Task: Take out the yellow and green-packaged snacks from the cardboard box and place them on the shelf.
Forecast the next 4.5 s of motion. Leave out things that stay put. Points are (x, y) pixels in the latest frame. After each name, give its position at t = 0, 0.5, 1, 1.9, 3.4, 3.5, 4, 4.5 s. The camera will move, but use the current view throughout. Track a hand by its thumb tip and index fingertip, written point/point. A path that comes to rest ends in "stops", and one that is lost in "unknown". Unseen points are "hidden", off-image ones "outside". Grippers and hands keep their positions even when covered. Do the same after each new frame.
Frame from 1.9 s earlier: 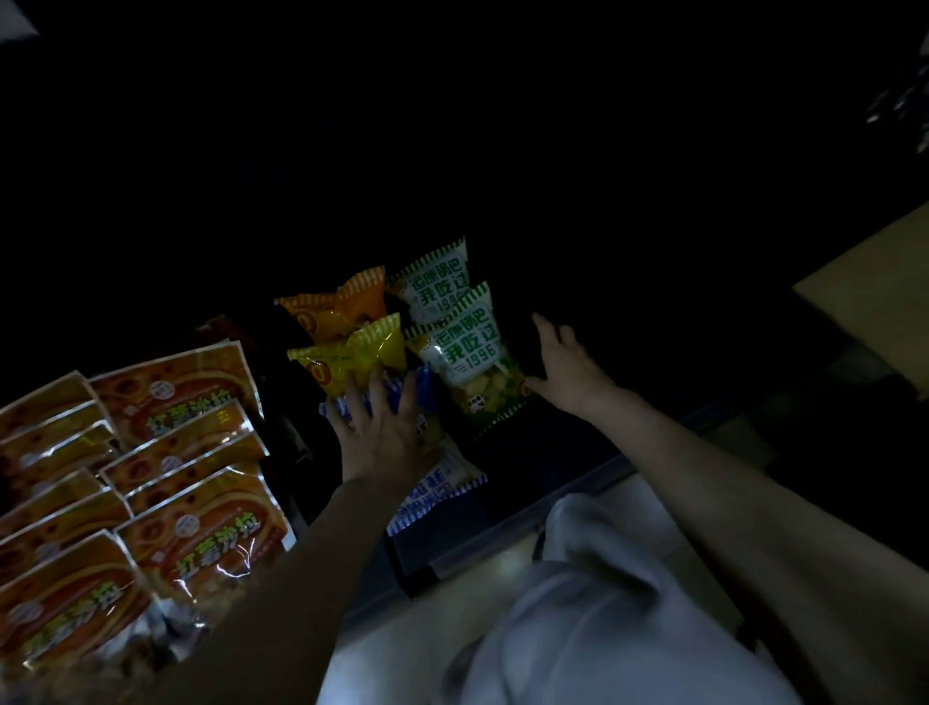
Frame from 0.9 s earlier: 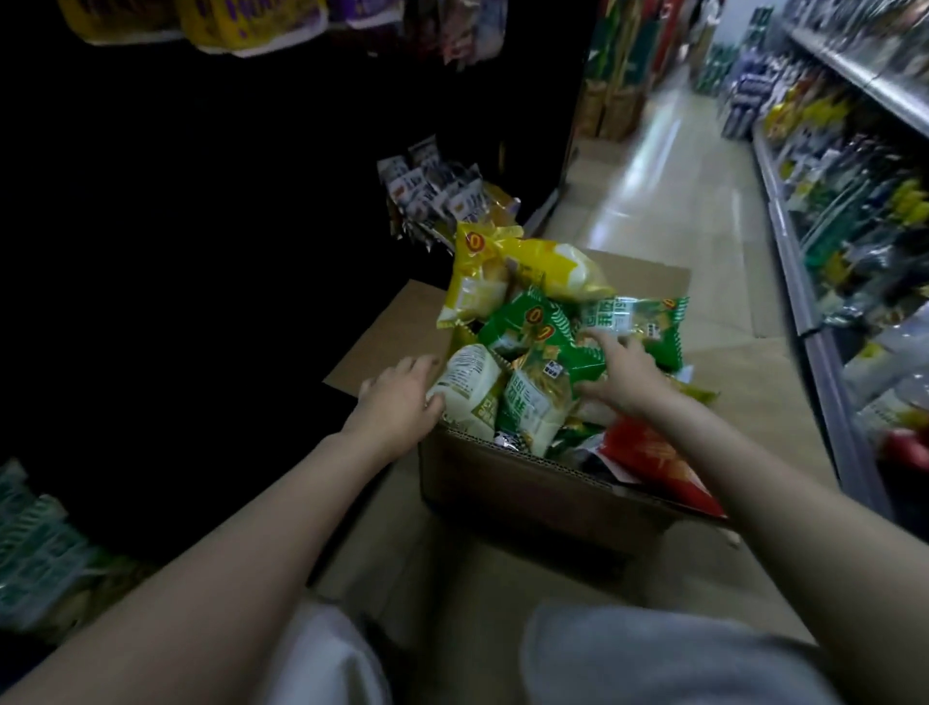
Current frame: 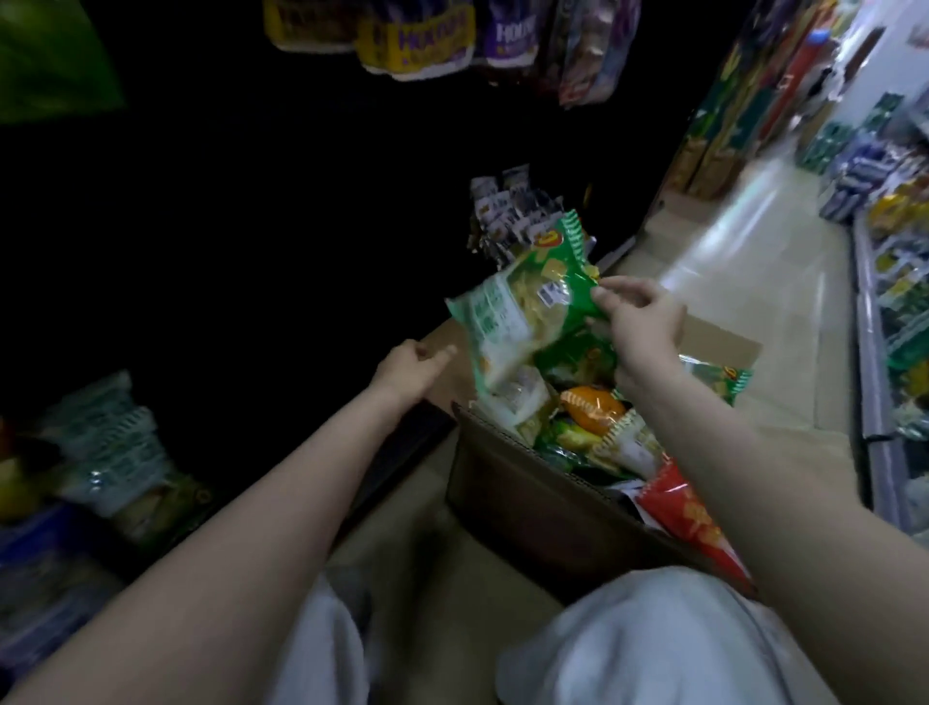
green and white snack bag: (525, 302) (392, 321) (388, 354) (170, 535) (150, 508) stops
cream and gold snack bag: (515, 403) (515, 403) (497, 336) (229, 465) (221, 378) (200, 369) (183, 364) (183, 364)
left hand: (455, 337)/(428, 345) (366, 323)/(326, 316) (350, 343)/(335, 342) (150, 528)/(131, 473) (145, 460)/(135, 420) (144, 461)/(135, 420) (172, 426)/(164, 390) (466, 357)/(461, 327)
right hand: (592, 291)/(598, 285) (500, 358)/(477, 340) (507, 300)/(522, 309) (230, 426)/(260, 392) (212, 410)/(260, 389) (196, 405)/(245, 376) (272, 382)/(298, 355) (564, 344)/(572, 332)

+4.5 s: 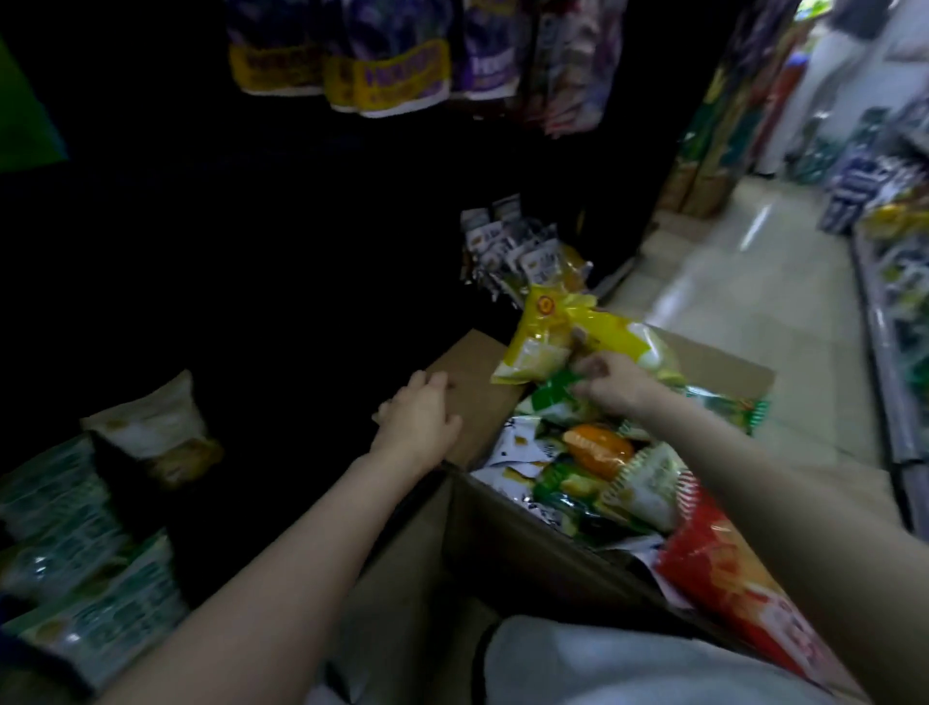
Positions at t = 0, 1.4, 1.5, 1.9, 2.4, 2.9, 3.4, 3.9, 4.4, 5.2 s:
red snack bag: (733, 581) (339, 357) (268, 409) (215, 468) (197, 459) (189, 465) stops
yellow snack bag: (627, 342) (627, 342) (627, 342) (627, 342) (627, 342) (627, 342) (599, 325) (607, 303) (268, 432) (251, 495)
left hand: (456, 408)/(450, 374) (353, 372)/(302, 338) (276, 417)/(235, 394) (202, 463)/(181, 465) (209, 413)/(201, 410) (499, 378)/(474, 355) (535, 342)/(513, 313) (526, 309)/(492, 294) (230, 440)/(250, 434) (300, 400)/(296, 406)
right hand: (565, 388)/(573, 372) (386, 312)/(384, 308) (303, 357)/(300, 348) (221, 414)/(228, 415) (339, 358)/(344, 354) (615, 377)/(617, 364) (601, 341)/(625, 304) (595, 308)/(644, 270) (286, 422)/(304, 388) (404, 367)/(403, 345)

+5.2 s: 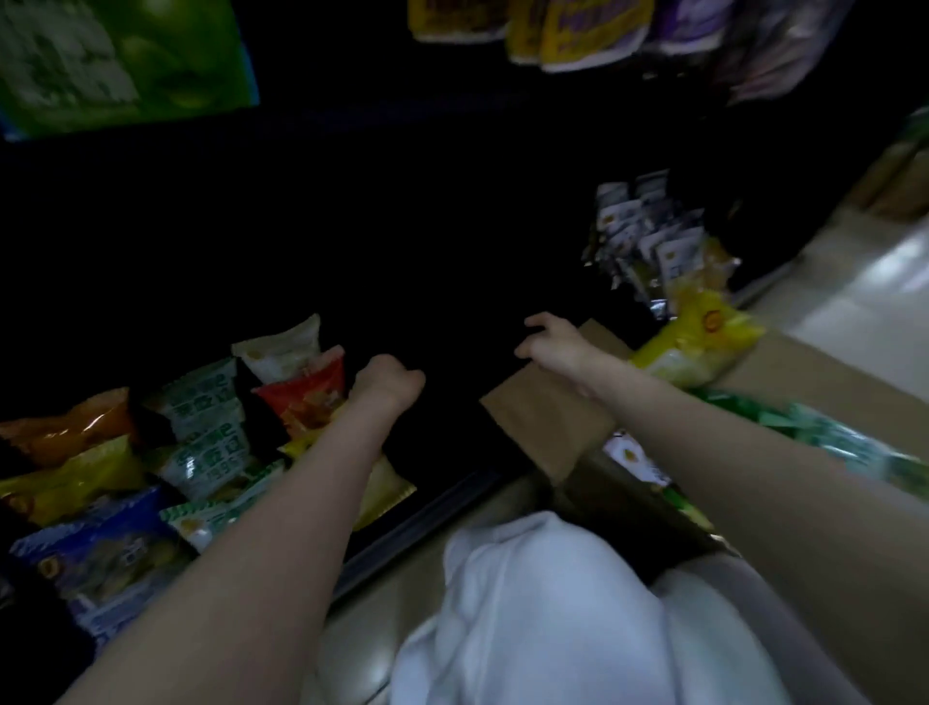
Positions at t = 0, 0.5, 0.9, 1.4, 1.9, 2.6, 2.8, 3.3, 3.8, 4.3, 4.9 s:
yellow snack bag: (700, 339) (700, 339) (703, 310) (687, 319) (498, 311) (399, 336) (382, 327) (367, 324) stops
dark green snack bag: (740, 411) (740, 411) (715, 375) (766, 345) (578, 300) (452, 358) (441, 359) (413, 361) (391, 370) stops
olive and white snack bag: (821, 553) (821, 553) (821, 553) (821, 553) hidden hidden hidden hidden hidden hidden (896, 466)
left hand: (417, 370)/(410, 374) (655, 356)/(635, 312) (697, 335)/(662, 276) (716, 329)/(674, 310) (520, 326)/(481, 317) (411, 358)/(377, 361) (389, 357)/(366, 351) (376, 376)/(359, 343) (379, 404)/(375, 361) (393, 389)/(377, 328) (708, 444)/(683, 408)
right hand: (524, 355)/(524, 329) (772, 389)/(798, 366) (721, 366)/(766, 344) (774, 308)/(815, 313) (583, 262)/(609, 230) (437, 349)/(461, 322) (425, 351)/(446, 322) (397, 363)/(420, 327) (395, 386)/(412, 326) (435, 374)/(454, 313) (788, 493)/(789, 435)

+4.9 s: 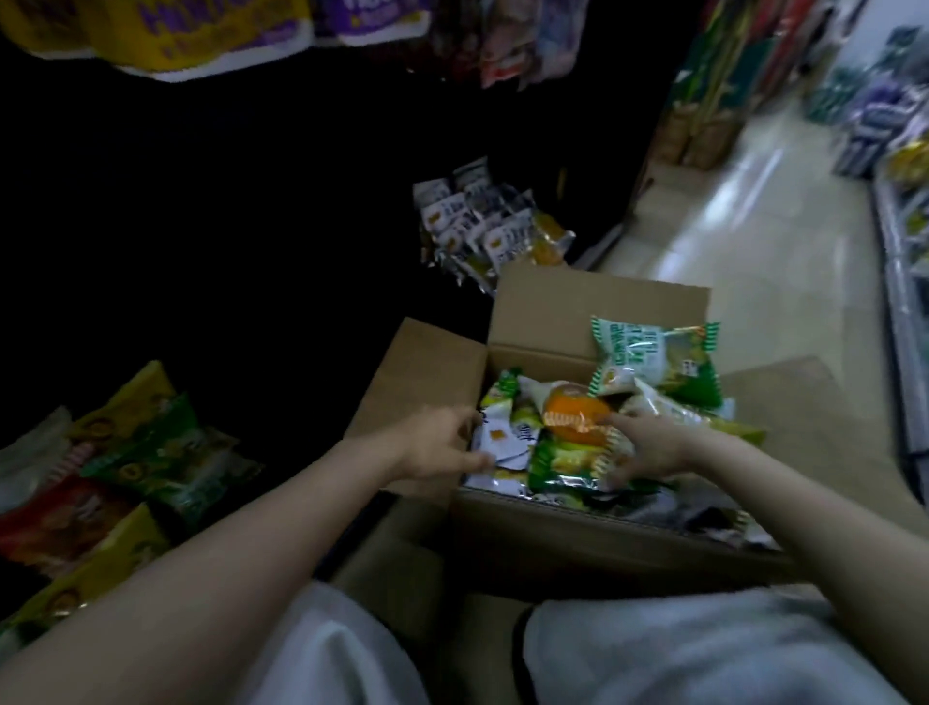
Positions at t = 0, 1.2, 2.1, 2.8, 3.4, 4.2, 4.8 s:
olive and white snack bag: (682, 419) (553, 499) (518, 300) (512, 293) (225, 366) (222, 471) (232, 476)
green and white snack bag: (656, 359) (656, 359) (656, 359) (626, 309) (327, 307) (331, 434) (271, 369)
left hand: (494, 457)/(479, 418) (500, 432)/(481, 398) (542, 309)/(476, 265) (525, 309)/(472, 259) (266, 365)/(162, 369) (180, 479)/(115, 476) (241, 463)/(222, 411)
right hand: (593, 476)/(596, 411) (558, 508)/(555, 441) (627, 353)/(633, 317) (613, 338)/(610, 270) (302, 315)/(348, 228) (300, 437)/(352, 379) (243, 386)/(298, 343)

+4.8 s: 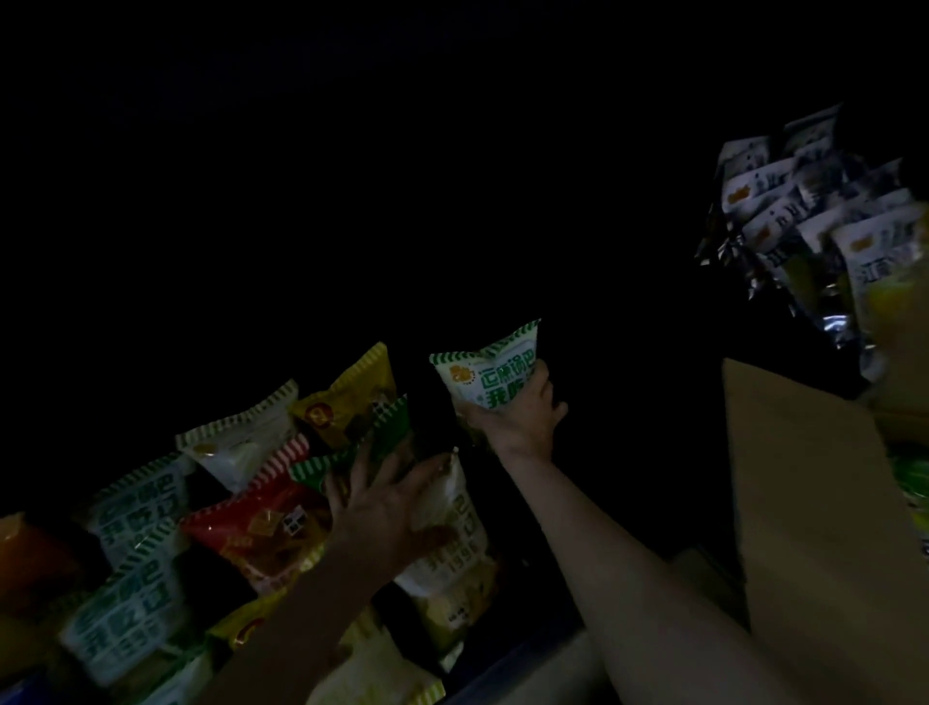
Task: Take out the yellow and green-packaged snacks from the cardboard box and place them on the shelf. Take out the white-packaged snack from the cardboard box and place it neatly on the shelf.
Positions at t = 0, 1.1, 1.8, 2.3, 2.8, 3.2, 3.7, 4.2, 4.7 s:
green and white snack bag: (493, 378) (441, 360) stops
orange and white snack bag: outside outside outside (633, 406) (510, 408) (495, 429) (529, 460) stops
open cardboard box: (842, 523) (842, 523) (842, 523) (842, 523) (842, 523) (842, 523) (842, 523) outside outside
left hand: (453, 517)/(442, 437) outside outside/(865, 481) (689, 409)/(618, 346) (484, 410)/(453, 384) (444, 399)/(420, 385) (877, 550)/(839, 498) outside outside
right hand: (466, 402)/(540, 357) outside outside (759, 389)/(761, 322) (521, 389)/(555, 350) (550, 394)/(563, 375) outside outside outside

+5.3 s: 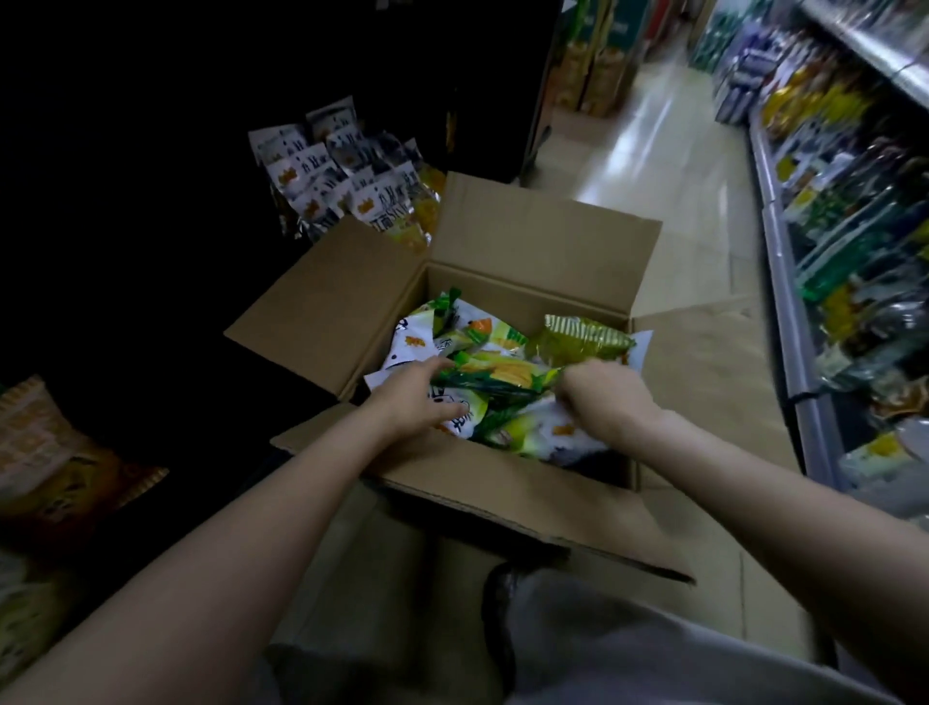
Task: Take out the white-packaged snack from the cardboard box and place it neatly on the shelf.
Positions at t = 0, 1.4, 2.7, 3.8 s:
white and green snack pouch: (453, 408) (402, 299) outside (72, 260)
white and green snack pouch: (544, 429) (532, 299) hidden outside
white and green snack pouch: (418, 334) (418, 334) (418, 334) (356, 237)
left hand: (469, 405)/(452, 358) (380, 265)/(391, 279) (16, 259)/(8, 234) (58, 299)/(39, 304)
right hand: (577, 400)/(566, 394) (527, 239)/(528, 232) (114, 212)/(147, 196) (356, 165)/(342, 171)

